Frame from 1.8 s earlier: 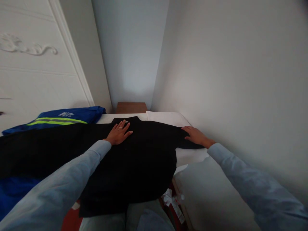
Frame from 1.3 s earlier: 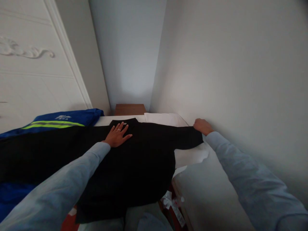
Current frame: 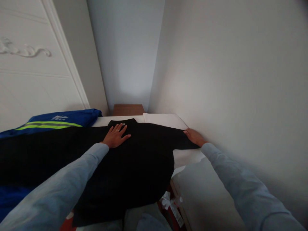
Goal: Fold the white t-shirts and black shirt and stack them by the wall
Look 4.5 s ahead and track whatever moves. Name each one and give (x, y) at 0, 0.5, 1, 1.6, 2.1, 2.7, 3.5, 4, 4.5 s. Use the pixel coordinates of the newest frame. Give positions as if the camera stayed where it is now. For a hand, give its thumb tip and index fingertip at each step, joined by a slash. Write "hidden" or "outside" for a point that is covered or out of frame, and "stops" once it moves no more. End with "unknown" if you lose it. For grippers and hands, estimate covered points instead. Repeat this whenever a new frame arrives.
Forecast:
right hand: (184, 131)/(184, 133) (156, 140)/(155, 131) (177, 147)/(176, 140) (197, 148)/(191, 146) (200, 148)/(194, 144) (192, 132)/(190, 131) (160, 126)/(156, 125) (140, 123)/(139, 123) (139, 125)/(140, 125)

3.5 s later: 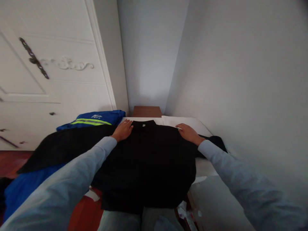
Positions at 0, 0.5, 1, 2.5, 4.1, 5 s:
black long-sleeved shirt: (143, 159) (144, 160) (145, 158) (146, 156) (141, 160) (137, 172)
left hand: (132, 126)/(132, 122) (121, 128)/(119, 129) (125, 127)/(125, 127) (127, 123)/(127, 124) (61, 144)/(47, 149) (118, 124)/(124, 117)
right hand: (179, 129)/(176, 127) (158, 125)/(158, 124) (158, 127)/(158, 127) (158, 123)/(157, 124) (146, 142)/(145, 139) unknown

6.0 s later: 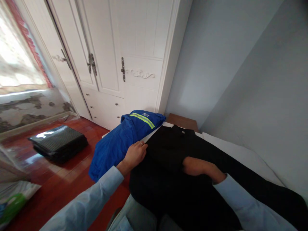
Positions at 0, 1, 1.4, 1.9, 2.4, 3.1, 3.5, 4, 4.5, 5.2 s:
black long-sleeved shirt: (176, 175) (171, 169) (171, 170) (170, 169) (171, 170) (172, 172) (172, 173) (176, 168) (179, 170) (180, 167)
left hand: (145, 149)/(147, 148) (140, 145)/(144, 144) (142, 147)/(146, 144) (146, 157)/(155, 152) (150, 157)/(152, 160) (152, 170)/(158, 163) (140, 161)/(145, 154) (154, 154)/(156, 151) (185, 163)/(183, 147) (177, 155)/(178, 150)

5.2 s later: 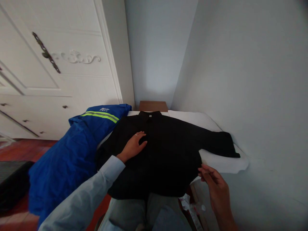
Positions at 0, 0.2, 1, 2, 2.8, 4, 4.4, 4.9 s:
left hand: (146, 141)/(146, 136) (142, 138)/(142, 138) (141, 135)/(142, 137) (142, 136)/(143, 137) (144, 139)/(145, 136) (148, 141)/(146, 136) (150, 143)/(147, 136) (166, 140)/(164, 132)
right hand: (202, 169)/(202, 165) (197, 175)/(196, 171) (148, 142)/(144, 139) (151, 139)/(149, 140) (154, 138)/(152, 140) (155, 140)/(150, 140) (163, 152)/(158, 153) (237, 156)/(246, 153)

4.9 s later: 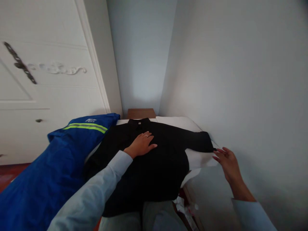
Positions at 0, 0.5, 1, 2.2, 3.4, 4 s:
left hand: (156, 145)/(154, 137) (159, 144)/(157, 136) (160, 146)/(157, 136) (156, 143)/(161, 137) (139, 144)/(141, 140) (138, 146)/(142, 146)
right hand: (214, 151)/(220, 147) (205, 138)/(209, 137) (210, 131)/(213, 132) (159, 148)/(155, 146) (145, 155)/(142, 149) (147, 146)/(144, 145)

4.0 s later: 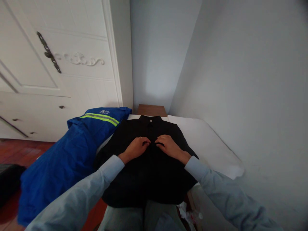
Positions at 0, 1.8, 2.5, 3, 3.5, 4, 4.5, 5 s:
left hand: (148, 143)/(152, 144) (144, 133)/(144, 125) (142, 125)/(139, 121) (140, 126)/(138, 121) (140, 125)/(138, 121) (140, 125)/(137, 121) stops

